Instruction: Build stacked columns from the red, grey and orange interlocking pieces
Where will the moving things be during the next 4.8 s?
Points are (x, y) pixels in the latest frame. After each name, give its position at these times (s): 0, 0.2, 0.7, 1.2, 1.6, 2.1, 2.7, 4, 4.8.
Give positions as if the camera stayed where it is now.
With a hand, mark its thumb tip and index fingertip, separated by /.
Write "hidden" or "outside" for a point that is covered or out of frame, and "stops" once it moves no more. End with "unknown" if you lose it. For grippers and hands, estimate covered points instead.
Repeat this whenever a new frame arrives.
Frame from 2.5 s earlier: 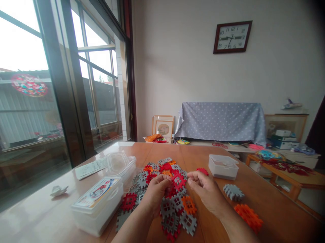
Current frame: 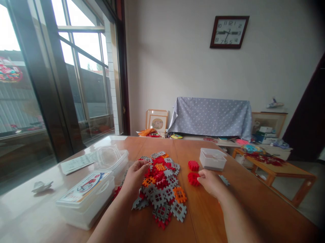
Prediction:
red interlocking piece: hidden hidden hidden hidden (167, 170) (171, 171) (171, 177) (194, 175) (196, 175)
left hand: (152, 164)/(150, 165) (151, 164)/(149, 164) (137, 168)/(138, 165) (146, 178)/(145, 178) (164, 170)/(162, 174) (169, 174)/(166, 176) (167, 172)/(163, 174) (165, 169)/(162, 173) (152, 178)/(152, 168)
right hand: (199, 178)/(198, 177) (197, 179)/(196, 177) (193, 172)/(193, 168) (187, 173)/(187, 169) (180, 175)/(177, 171) (179, 171)/(175, 174) (178, 178)/(177, 179) (202, 179)/(203, 181) (177, 182)/(176, 181)

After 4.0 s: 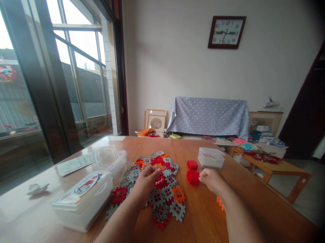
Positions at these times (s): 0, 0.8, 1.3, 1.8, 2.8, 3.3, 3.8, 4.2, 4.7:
red interlocking piece: hidden hidden hidden (163, 169) (174, 171) (171, 170) (170, 169) (171, 170) (180, 172)
left hand: (163, 169)/(161, 174) (151, 178)/(150, 169) (161, 185)/(161, 179) (162, 172)/(161, 167) (168, 172)/(164, 179) (165, 171)/(163, 176) (164, 170)/(163, 176) (165, 171)/(164, 176) (164, 170)/(162, 174)
right hand: (201, 178)/(201, 180) (176, 181)/(175, 181) (174, 180)/(173, 180) (174, 178)/(172, 175) (179, 175)/(175, 168) (181, 175)/(176, 163) (178, 173)/(177, 175) (181, 173)/(179, 176) unknown

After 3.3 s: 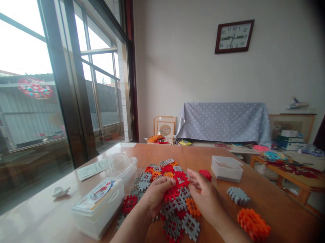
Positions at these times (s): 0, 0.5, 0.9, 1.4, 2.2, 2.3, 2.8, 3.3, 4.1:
red interlocking piece: (182, 180) (180, 179) (182, 180) (192, 182) (205, 186) (206, 185) hidden hidden hidden
red interlocking piece: (171, 192) (172, 191) (173, 192) (172, 190) (174, 189) (174, 188) (178, 185) (179, 184) (181, 187)
left hand: (176, 181)/(174, 186) (175, 180)/(173, 185) (176, 181)/(175, 186) (175, 179)/(172, 184) (176, 185)/(175, 180) (176, 186)/(175, 180) (176, 188)/(175, 177) (178, 189)/(175, 178) (183, 192)/(177, 188)
right hand: (192, 186)/(187, 172) (189, 183)/(188, 186) (193, 183)/(191, 187) unknown

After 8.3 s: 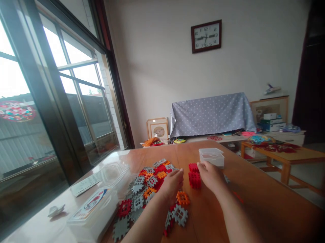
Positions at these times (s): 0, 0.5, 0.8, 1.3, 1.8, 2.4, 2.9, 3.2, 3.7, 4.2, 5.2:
orange interlocking piece: (183, 198) (183, 198) (181, 196) (181, 195) (179, 186) (175, 184) (185, 169) (202, 169) (228, 197) (226, 194) (198, 190)
stack of orange pieces: (239, 198) (239, 198) (239, 198) (239, 198) (239, 198) (239, 198) (239, 198) (239, 198) (239, 198) (226, 200) (198, 195)
right hand: (199, 164)/(198, 170) (187, 179)/(187, 184) (183, 204)/(182, 197) (183, 203)/(182, 197) (183, 187)/(181, 185) (176, 192)/(169, 175) (184, 173)/(182, 162) (201, 174)/(199, 163) (231, 202)/(224, 186) (224, 203)/(228, 182) (199, 199)/(200, 181)

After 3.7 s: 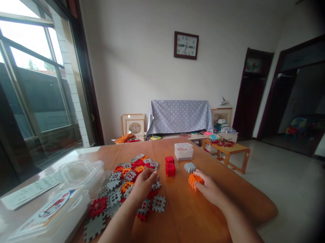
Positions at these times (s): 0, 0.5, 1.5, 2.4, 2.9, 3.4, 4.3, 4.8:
orange interlocking piece: (196, 179) (195, 177) (174, 177) (175, 178) (171, 178) stops
stack of orange pieces: (193, 184) (195, 181) (174, 182) (176, 182) (173, 183) stops
grey interlocking piece: hidden hidden hidden hidden hidden (154, 175) (161, 175) (168, 169)
left hand: (159, 171)/(157, 176) (159, 171)/(157, 176) (154, 171)/(152, 175) (150, 192)/(149, 182) (149, 190)/(152, 173) (152, 185)/(153, 164) (160, 186)/(158, 164) (153, 185)/(155, 172)
right hand: (197, 182)/(193, 172) (193, 184)/(196, 169) (174, 185)/(176, 170) (172, 181)/(180, 169) (171, 177)/(170, 169) (163, 164)/(162, 161) (166, 168)/(164, 165) (171, 165)/(170, 160)

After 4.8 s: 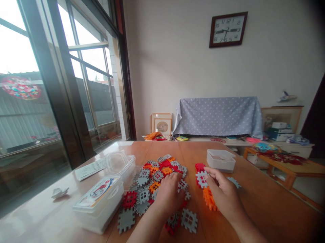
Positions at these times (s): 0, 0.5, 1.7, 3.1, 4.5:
grey interlocking piece: (202, 180) (222, 172) (231, 182) hidden hidden
grey interlocking piece: hidden hidden (189, 188) (231, 182) (231, 182)
left hand: (183, 194)/(186, 179) (183, 199)/(185, 195) (177, 170)/(177, 175) (173, 185)/(176, 180) (178, 186)/(180, 183)
right hand: (207, 176)/(205, 169) (228, 169)/(228, 165) (192, 187)/(189, 182) (209, 179)/(220, 171) (209, 200)/(209, 178)

